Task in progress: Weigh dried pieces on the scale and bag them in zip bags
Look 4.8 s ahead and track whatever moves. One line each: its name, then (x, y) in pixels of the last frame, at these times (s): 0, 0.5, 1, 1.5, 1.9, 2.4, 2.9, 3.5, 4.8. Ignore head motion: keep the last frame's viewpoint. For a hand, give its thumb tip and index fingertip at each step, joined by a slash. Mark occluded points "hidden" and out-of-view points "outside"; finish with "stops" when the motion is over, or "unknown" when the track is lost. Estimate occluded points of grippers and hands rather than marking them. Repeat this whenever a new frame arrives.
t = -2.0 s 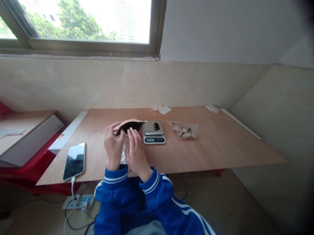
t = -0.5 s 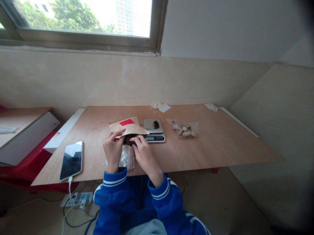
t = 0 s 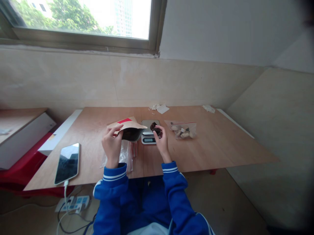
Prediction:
handful of brown dried peel pieces: (158, 132) (149, 127) (149, 130) stops
left hand: (122, 129)/(123, 125) (122, 131)/(123, 127) (122, 132)/(123, 127) (123, 132)/(124, 128) (123, 133)/(124, 128) (124, 134)/(125, 129) (123, 134)/(125, 129) (120, 134)/(121, 129) (124, 138)/(124, 134)
right hand: (154, 131)/(156, 127) (151, 130)/(148, 124) (161, 127)/(163, 125) (163, 124)/(163, 124) (142, 187)/(135, 189) (141, 207)/(139, 191) (147, 202)/(140, 198) (157, 131)/(156, 127) (124, 133)/(118, 128)

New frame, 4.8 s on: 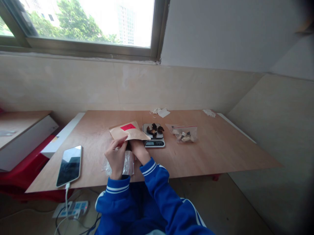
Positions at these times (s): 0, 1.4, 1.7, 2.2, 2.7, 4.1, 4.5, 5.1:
left hand: (126, 140)/(126, 136) (118, 137)/(117, 135) (120, 139)/(119, 136) (122, 142)/(121, 138) (123, 142)/(123, 139) (121, 141)/(121, 138) stops
right hand: (126, 136)/(120, 131) (145, 146)/(139, 146) (131, 147)/(123, 142) (121, 138)/(117, 135) (119, 143)/(116, 142) (160, 133)/(158, 134) (166, 132)/(163, 131) (169, 138)/(165, 135)

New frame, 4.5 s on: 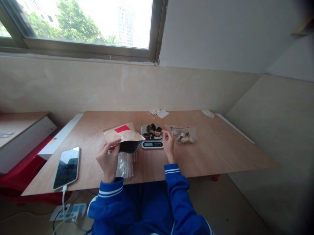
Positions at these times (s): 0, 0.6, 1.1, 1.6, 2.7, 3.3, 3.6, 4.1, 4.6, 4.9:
brown paper pouch with red label: (124, 136) (124, 136) (122, 132) (114, 118) stops
clear zip bag: hidden hidden hidden hidden (132, 146) (143, 140) (134, 140) stops
handful of brown dried peel pieces: (149, 136) (149, 136) (149, 136) (149, 136) (149, 136) (149, 136) (149, 136) (149, 136) (155, 134) (149, 132)
left hand: (119, 142)/(119, 139) (118, 141)/(118, 138) (113, 126)/(112, 123) (107, 126)/(94, 122) (139, 143)/(138, 149) (133, 137)/(132, 144) (130, 132)/(130, 140) (132, 134)/(132, 142) stops
right hand: (165, 133)/(162, 132) (167, 139)/(163, 136) (167, 140)/(164, 136) (168, 141)/(165, 137) (138, 150)/(137, 146) (156, 139)/(153, 142) (156, 134)/(155, 131) (155, 137)/(154, 134) (157, 136)/(156, 135) (148, 133)/(149, 134)

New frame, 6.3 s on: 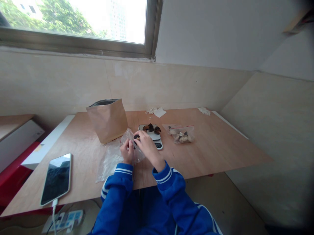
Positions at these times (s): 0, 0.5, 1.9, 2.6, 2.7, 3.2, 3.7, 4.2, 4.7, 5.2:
dark dried peel pieces: (151, 127) (151, 127) (151, 127) (151, 127) (151, 127) (151, 127) (151, 127) (150, 127) (142, 128) (132, 138)
left hand: (131, 141)/(131, 149) (125, 141)/(127, 148) (126, 140)/(129, 147) (122, 142)/(125, 149) (122, 142)/(125, 149) unknown
right hand: (136, 139)/(133, 136) (142, 131)/(138, 129) (132, 133)/(132, 131) (133, 131)/(131, 133) (131, 133)/(129, 137) (131, 130)/(130, 133) (132, 133)/(125, 132) (150, 128)/(151, 124) (139, 129)/(141, 129) (130, 142)/(133, 133)

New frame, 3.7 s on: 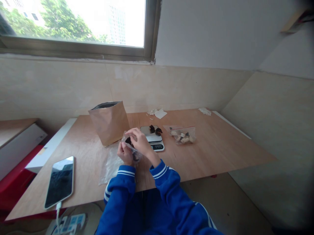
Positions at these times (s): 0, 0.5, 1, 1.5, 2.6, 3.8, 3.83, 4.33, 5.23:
clear zip bag: (135, 147) (135, 146) (135, 146) (135, 147) (135, 149) (149, 146) (148, 146) (149, 153) (149, 155)
dark dried peel pieces: (152, 129) (152, 129) (144, 130) (134, 140) (131, 140) hidden hidden hidden hidden
right hand: (133, 135)/(127, 134) (151, 130)/(152, 126) (140, 130)/(142, 130) (132, 143)/(134, 135) (131, 134)/(128, 134) (163, 138)/(156, 140) (162, 139)/(155, 141) (160, 146)/(157, 145) (164, 146)/(161, 148)

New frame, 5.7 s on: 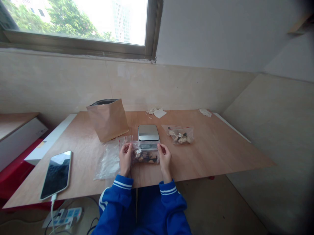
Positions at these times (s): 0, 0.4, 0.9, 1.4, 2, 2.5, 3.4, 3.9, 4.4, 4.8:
left hand: (132, 144)/(132, 145) (132, 145)/(132, 145) (132, 145)/(132, 146) (133, 145)/(132, 146) (136, 146)/(136, 147) (137, 147)/(137, 146) (139, 148)/(139, 148) (140, 148)/(140, 148) (141, 149)/(140, 149) (143, 150)/(143, 150)
right hand: (159, 145)/(158, 145) (160, 145)/(159, 145) (162, 145)/(159, 145) (162, 145)/(160, 146) (158, 146)/(157, 146) (159, 146)/(157, 146) (157, 146)/(156, 147) (154, 148)/(153, 147) (154, 147)/(153, 147) (151, 149)/(150, 149)

